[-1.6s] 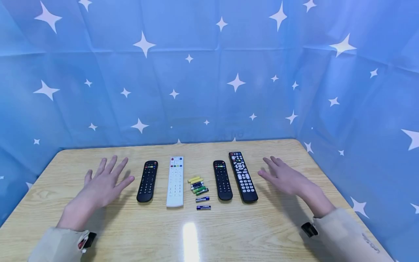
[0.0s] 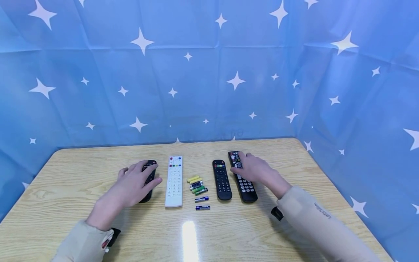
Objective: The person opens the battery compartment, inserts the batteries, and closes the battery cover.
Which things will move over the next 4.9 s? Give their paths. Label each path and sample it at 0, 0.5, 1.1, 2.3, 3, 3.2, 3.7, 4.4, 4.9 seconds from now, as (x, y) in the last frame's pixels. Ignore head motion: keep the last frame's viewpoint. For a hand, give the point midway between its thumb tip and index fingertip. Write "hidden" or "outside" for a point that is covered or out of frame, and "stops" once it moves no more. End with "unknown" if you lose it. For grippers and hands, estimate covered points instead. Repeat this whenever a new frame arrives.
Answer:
long black remote control: (243, 177) (243, 176) (244, 177) (228, 170) (217, 169) (216, 169) (212, 169) stops
left hand: (164, 172) (169, 173) (172, 174) (194, 180) (210, 182) (214, 183) (218, 181) stops
right hand: (240, 160) (240, 161) (241, 160) (229, 151) (221, 150) stops

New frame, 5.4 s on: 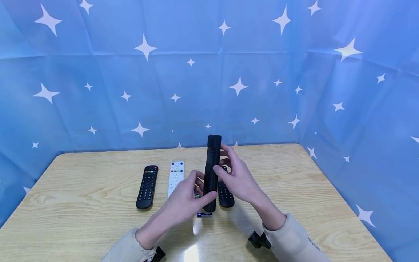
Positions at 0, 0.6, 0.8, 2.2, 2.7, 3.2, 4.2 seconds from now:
left hand: (217, 187) (215, 186) (216, 186) (217, 189) (217, 191) (217, 194) (215, 195)

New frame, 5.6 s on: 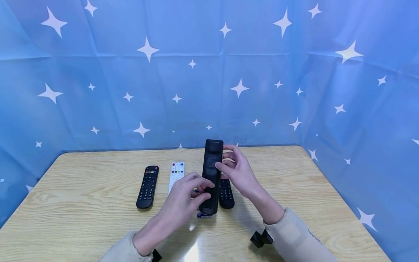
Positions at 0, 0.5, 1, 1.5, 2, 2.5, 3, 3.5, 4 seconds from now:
long black remote control: (211, 177) (213, 176) (214, 176) (216, 174) (217, 173) (217, 173) (217, 173) (219, 173) (221, 173)
black battery cover: (206, 199) (203, 198) (196, 201) (186, 216) (173, 231) (170, 235) (169, 239) (170, 239) hidden
left hand: (217, 192) (212, 190) (204, 195) (197, 208) (186, 224) (182, 228) (181, 231) (187, 227) (205, 220)
right hand: (223, 155) (225, 155) (226, 154) (228, 153) (229, 152) (229, 153) stops

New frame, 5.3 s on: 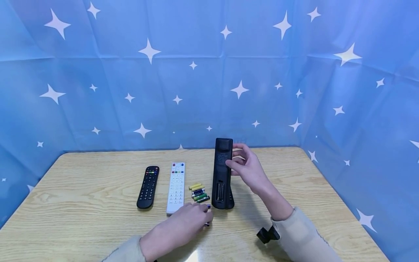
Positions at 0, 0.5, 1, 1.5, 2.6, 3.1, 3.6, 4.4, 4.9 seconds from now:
blue battery: (206, 224) (204, 224) (204, 216) (207, 207) (211, 198) (212, 195) (211, 192) (212, 195) (213, 195)
left hand: (211, 226) (210, 229) (213, 217) (215, 208) (216, 203) (218, 201) (218, 198) (219, 199) (215, 189)

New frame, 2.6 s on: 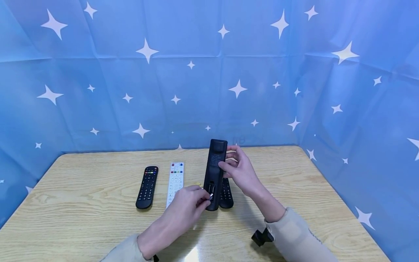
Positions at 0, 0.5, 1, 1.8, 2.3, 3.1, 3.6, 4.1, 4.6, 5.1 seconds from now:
left hand: (215, 202) (217, 200) (217, 198) (218, 199) (214, 189) stops

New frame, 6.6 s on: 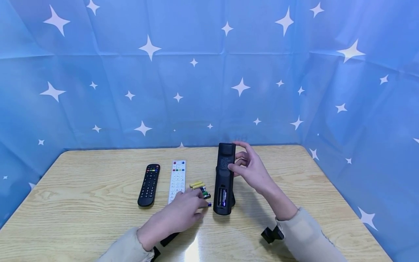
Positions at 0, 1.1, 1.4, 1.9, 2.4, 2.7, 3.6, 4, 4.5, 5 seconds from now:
blue battery: (208, 205) (203, 206) (202, 208) (201, 213) (202, 214) (202, 214) (204, 204) (207, 200) (212, 197) (213, 195)
left hand: (211, 212) (208, 209) (208, 211) (206, 214) (206, 215) (207, 215) (211, 203) (213, 200) (218, 198) (221, 196)

